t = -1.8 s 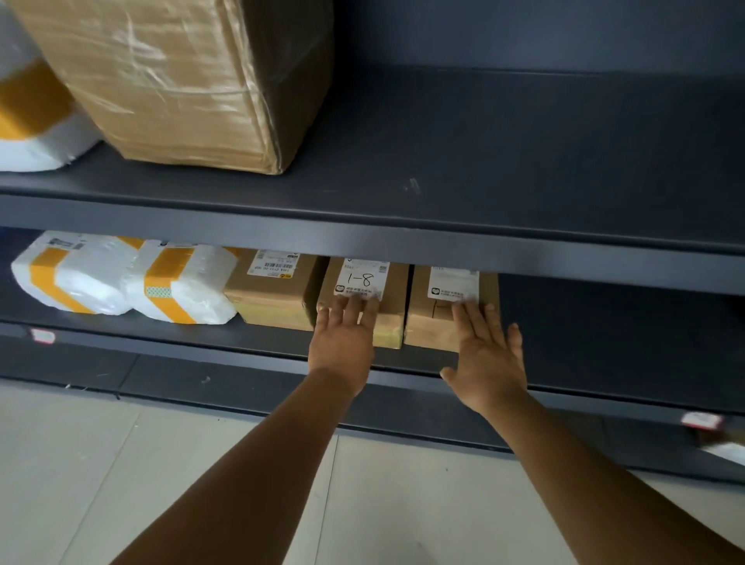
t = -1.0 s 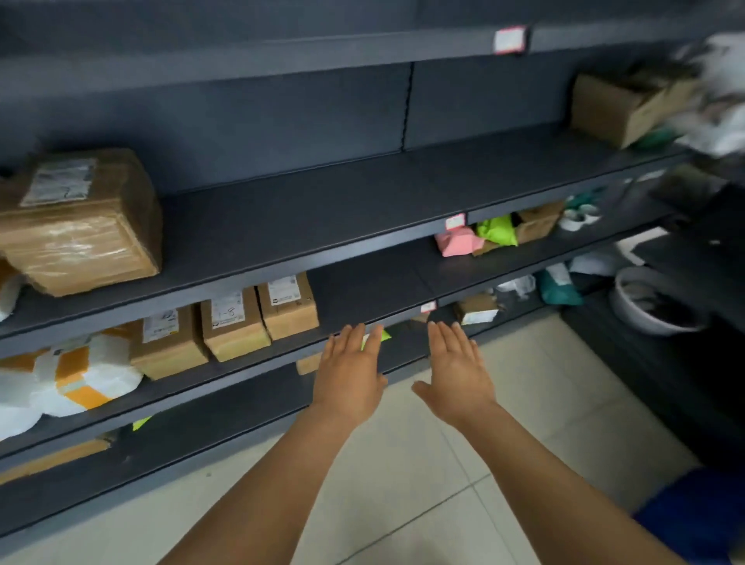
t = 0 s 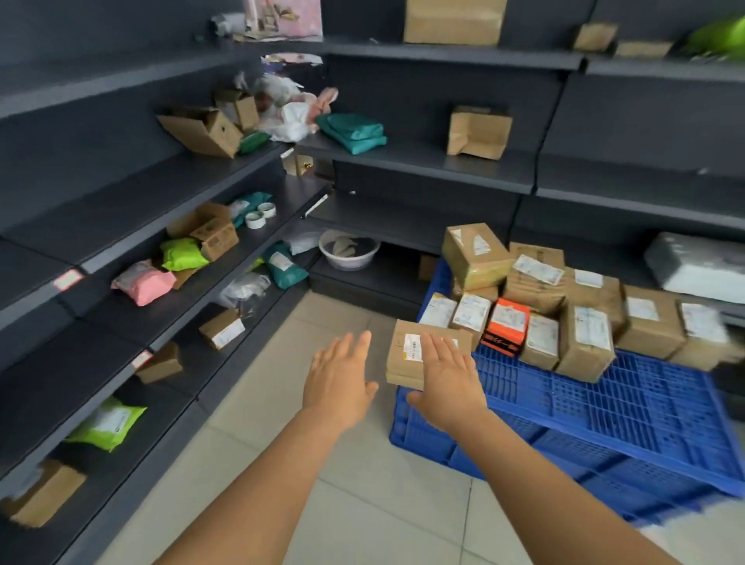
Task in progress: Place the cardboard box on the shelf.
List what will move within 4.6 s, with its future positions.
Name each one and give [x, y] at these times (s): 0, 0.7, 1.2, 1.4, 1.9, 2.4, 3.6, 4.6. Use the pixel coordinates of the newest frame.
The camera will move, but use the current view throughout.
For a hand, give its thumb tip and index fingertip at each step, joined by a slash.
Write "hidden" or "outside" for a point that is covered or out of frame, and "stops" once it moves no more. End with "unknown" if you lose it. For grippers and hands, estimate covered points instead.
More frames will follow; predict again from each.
tall cardboard box with blue-white label: [585, 341] [585, 341] [585, 341] [585, 341] [585, 341] [585, 333] [612, 343] [475, 249]
small cardboard box marked 1-7: [540, 341] [540, 341] [540, 341] [540, 341] [540, 341] [540, 337] [558, 352] [413, 268]
left hand: [377, 373]/[365, 319] [490, 327]/[490, 290] [551, 339]/[544, 310] [557, 350]/[544, 323] [562, 356]/[543, 336] [563, 360]/[551, 340] [560, 357]/[547, 347] [421, 292]/[399, 275]
right hand: [408, 382]/[427, 324] [508, 339]/[539, 305] [565, 353]/[591, 333] [577, 352]/[611, 332] [577, 344]/[614, 331] [569, 338]/[603, 324] [600, 359]/[626, 342] [465, 295]/[494, 251]

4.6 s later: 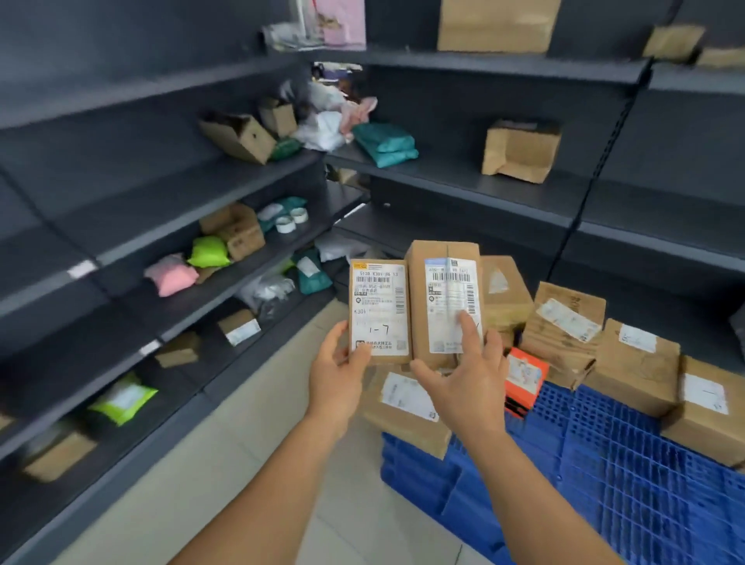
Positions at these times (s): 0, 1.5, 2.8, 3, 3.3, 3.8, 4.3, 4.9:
tall cardboard box with blue-white label: [446, 301] outside outside outside stops
small cardboard box marked 1-7: [380, 310] outside hidden outside outside outside outside outside
left hand: [366, 344]/[350, 318] outside unknown
right hand: [416, 358]/[465, 308] outside outside outside outside outside outside outside

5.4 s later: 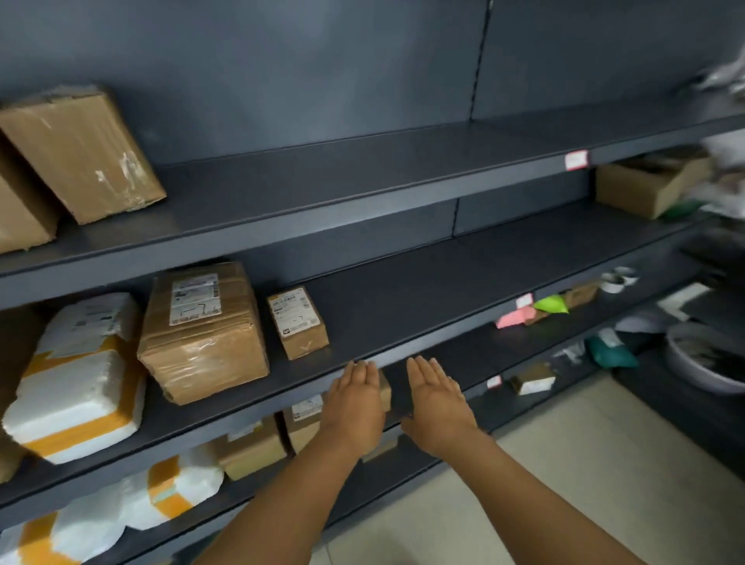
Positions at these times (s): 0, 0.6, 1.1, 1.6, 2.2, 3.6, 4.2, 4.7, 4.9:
left hand: [379, 403]/[369, 351] [656, 532]/[640, 445] outside outside outside outside outside outside outside
right hand: [406, 411]/[413, 349] [659, 558]/[709, 486] outside outside outside outside outside outside outside

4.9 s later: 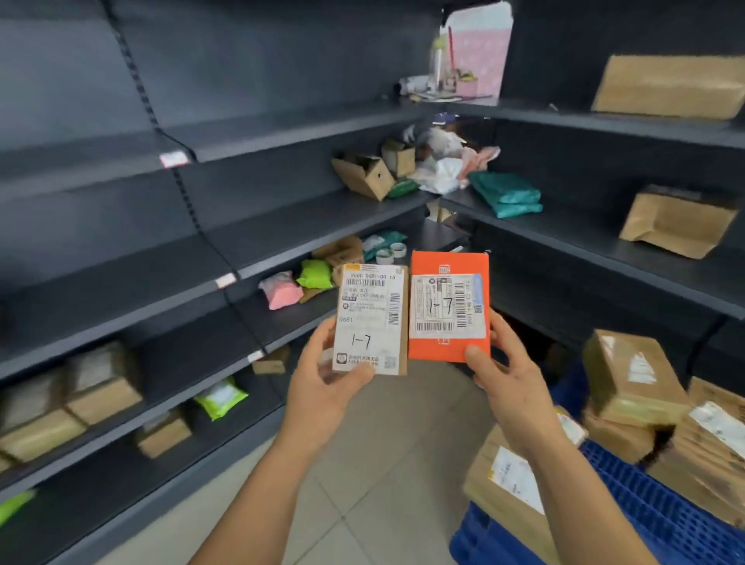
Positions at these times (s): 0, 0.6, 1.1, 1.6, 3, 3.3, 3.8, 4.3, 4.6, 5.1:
small cardboard box marked 1-7 with red-white sticker: [371, 319] [12, 310] outside [17, 299] [0, 304] [0, 304] [0, 304] hidden hidden hidden
orange box: [449, 306] [140, 274] [80, 276] [77, 286] [58, 288] [58, 288] [58, 288] hidden hidden hidden
left hand: [370, 370]/[351, 318] [28, 361]/outside [17, 315]/outside [29, 309]/[10, 291] [83, 321]/[61, 288] [127, 348]/[113, 308] [281, 364]/[279, 315] [478, 387]/[477, 337] [585, 396]/[579, 349] [647, 398]/[631, 361]
right hand: [464, 342]/[484, 301] [159, 307]/[166, 266] [89, 284]/[102, 263] [87, 291]/[85, 270] [106, 322]/[117, 275] [151, 353]/[170, 298] [291, 371]/[321, 313] [490, 402]/[523, 350] [600, 415]/[643, 371] [674, 416]/[721, 399]

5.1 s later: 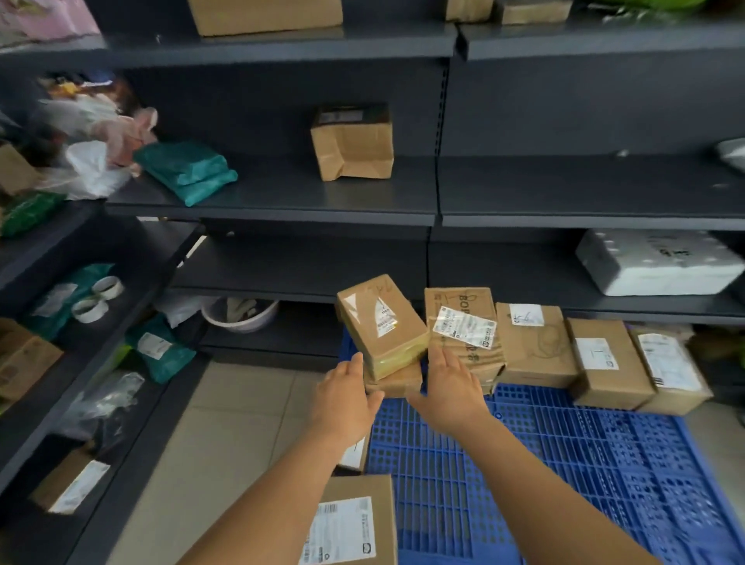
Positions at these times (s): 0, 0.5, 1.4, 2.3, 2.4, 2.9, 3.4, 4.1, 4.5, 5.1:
cardboard box with torn label and yellow tape: [382, 324] [379, 318] [413, 353] [493, 489] [490, 489] [485, 488] [485, 488] [485, 488] [490, 483] [489, 475]
wide cardboard box marked 1-8: [347, 524] [347, 524] [347, 524] [347, 524] [347, 524] [347, 524] [332, 528] [405, 526] [413, 522] [411, 514]
left hand: [380, 383]/[356, 343] [385, 355]/[361, 329] [410, 395]/[389, 374] [482, 560]/[461, 506] [473, 558]/[453, 503] [327, 564]/[274, 537] outside/[293, 564] outside/[362, 522] [400, 559]/[376, 520] [406, 558]/[393, 536]
right hand: [407, 386]/[433, 338] [399, 350]/[425, 317] [443, 392]/[461, 353] outside/[536, 524] outside/[530, 520] outside/[396, 499] [363, 547]/[366, 461] outside/[449, 537] [467, 541]/[503, 489] [510, 514]/[524, 490]

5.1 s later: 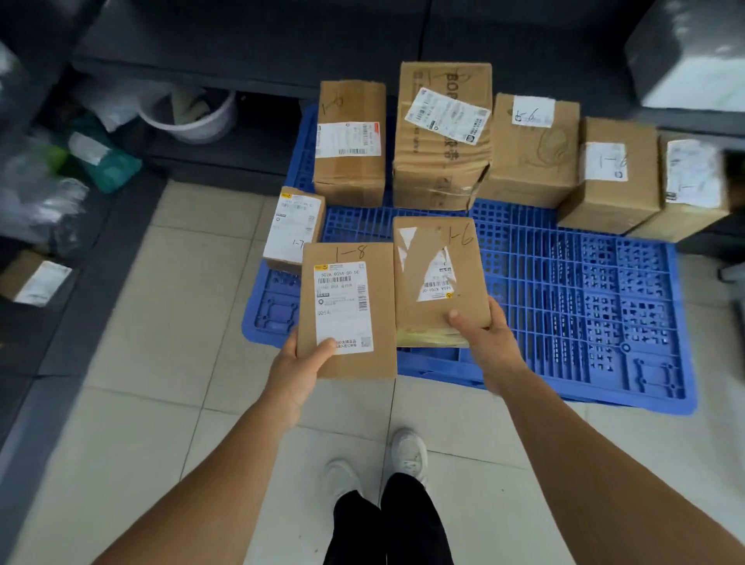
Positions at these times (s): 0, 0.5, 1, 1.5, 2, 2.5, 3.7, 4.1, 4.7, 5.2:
cardboard box with torn label and yellow tape: [440, 280] [436, 182] [174, 76] hidden hidden hidden hidden hidden hidden hidden
wide cardboard box marked 1-8: [347, 309] [304, 226] outside hidden hidden hidden hidden hidden hidden hidden
left hand: [333, 342]/[322, 324] [298, 314]/[264, 255] outside unknown
right hand: [450, 311]/[472, 292] [467, 218]/[490, 187] [239, 144]/[264, 80] unknown

